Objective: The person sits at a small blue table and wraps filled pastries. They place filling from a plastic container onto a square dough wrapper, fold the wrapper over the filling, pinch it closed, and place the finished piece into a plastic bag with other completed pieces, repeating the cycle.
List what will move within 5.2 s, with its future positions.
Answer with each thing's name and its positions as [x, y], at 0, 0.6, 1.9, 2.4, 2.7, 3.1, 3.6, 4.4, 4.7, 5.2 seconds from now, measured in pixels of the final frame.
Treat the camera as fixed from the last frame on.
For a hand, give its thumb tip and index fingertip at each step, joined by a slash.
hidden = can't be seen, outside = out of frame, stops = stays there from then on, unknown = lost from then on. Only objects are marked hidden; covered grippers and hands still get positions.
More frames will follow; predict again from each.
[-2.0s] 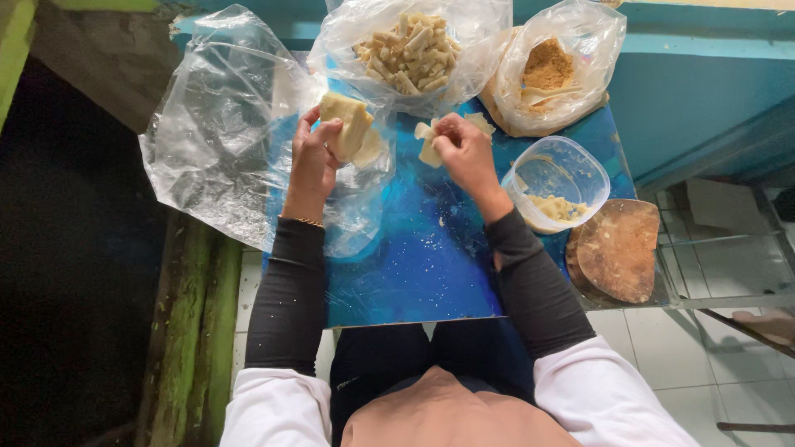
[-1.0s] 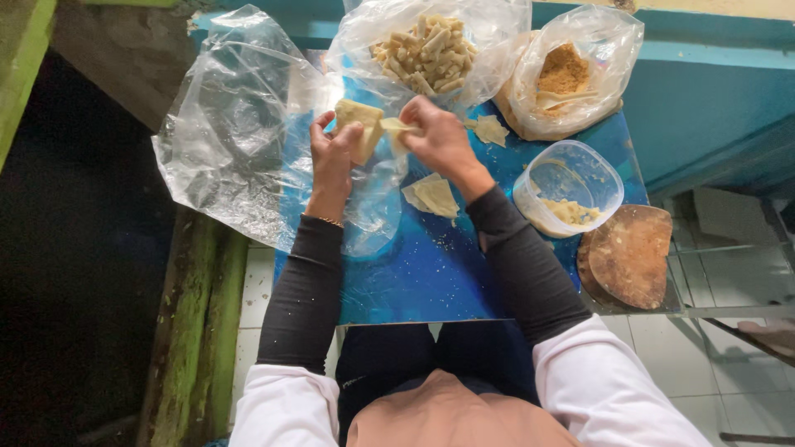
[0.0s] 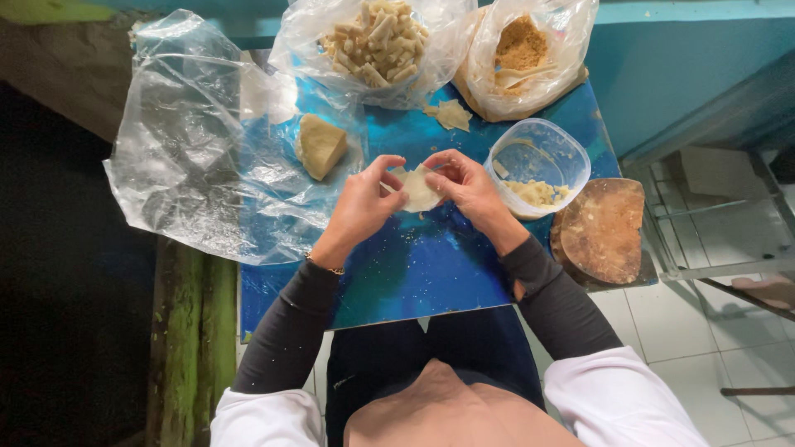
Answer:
thin pale dough wrapper: [419, 190] [414, 218] [444, 258] stops
small pale plastic spoon: [520, 75] [520, 75] [520, 75] [520, 75] [520, 75] [520, 75] [520, 75] [520, 75] [529, 71] [543, 65]
left hand: [405, 195]/[402, 162] [406, 203]/[403, 174] [438, 254]/[440, 232] [441, 294]/[444, 279] [441, 293]/[444, 278] [444, 291]/[445, 279] [441, 290]/[444, 278] [437, 290]/[441, 280] [437, 290]/[439, 282] [435, 287]/[434, 278]
right hand: [430, 179]/[427, 167] [424, 222]/[422, 198] [465, 258]/[467, 243] [529, 216]/[535, 204] [531, 216]/[543, 203] [477, 252]/[449, 237] [517, 213]/[506, 194] [535, 66]/[538, 60] [528, 69]/[525, 62] [565, 53]/[568, 54]

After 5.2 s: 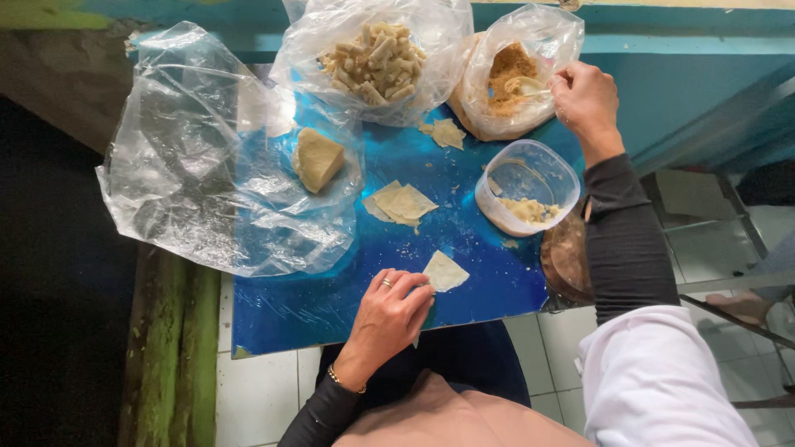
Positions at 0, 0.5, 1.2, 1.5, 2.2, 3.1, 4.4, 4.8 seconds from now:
small pale plastic spoon: [533, 88] [545, 92] [521, 148] [464, 260] [462, 263] hidden [508, 104] [508, 104]
left hand: [429, 301]/[428, 292] [426, 297]/[427, 288] [417, 286]/[419, 275] [420, 284]/[429, 262] [427, 291]/[441, 270] [417, 286]/[413, 276] [430, 280]/[425, 272] [429, 289]/[432, 283]
right hand: [552, 78]/[555, 79] [560, 79]/[563, 82] [545, 139]/[542, 143] [483, 245]/[481, 240] [481, 253]/[476, 246] [509, 130]/[515, 126] [451, 286]/[451, 269] [447, 292]/[446, 270]

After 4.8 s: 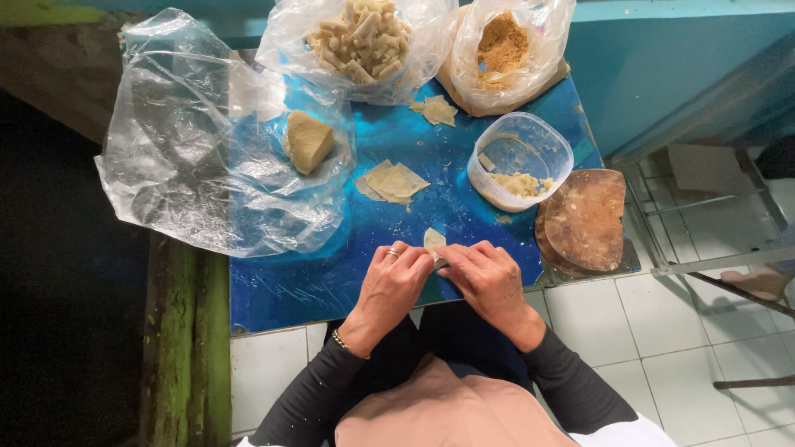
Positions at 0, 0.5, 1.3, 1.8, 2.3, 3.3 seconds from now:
left hand: [425, 269]/[428, 263] [430, 254]/[426, 250] [429, 249]/[424, 248] [432, 248]/[427, 242] [428, 240]/[424, 235] [419, 224]/[416, 225]
right hand: [443, 271]/[441, 249] [438, 251]/[443, 244] [440, 243]/[441, 240] [438, 243]/[438, 236] [443, 235]/[437, 227] [413, 21]/[409, 19]

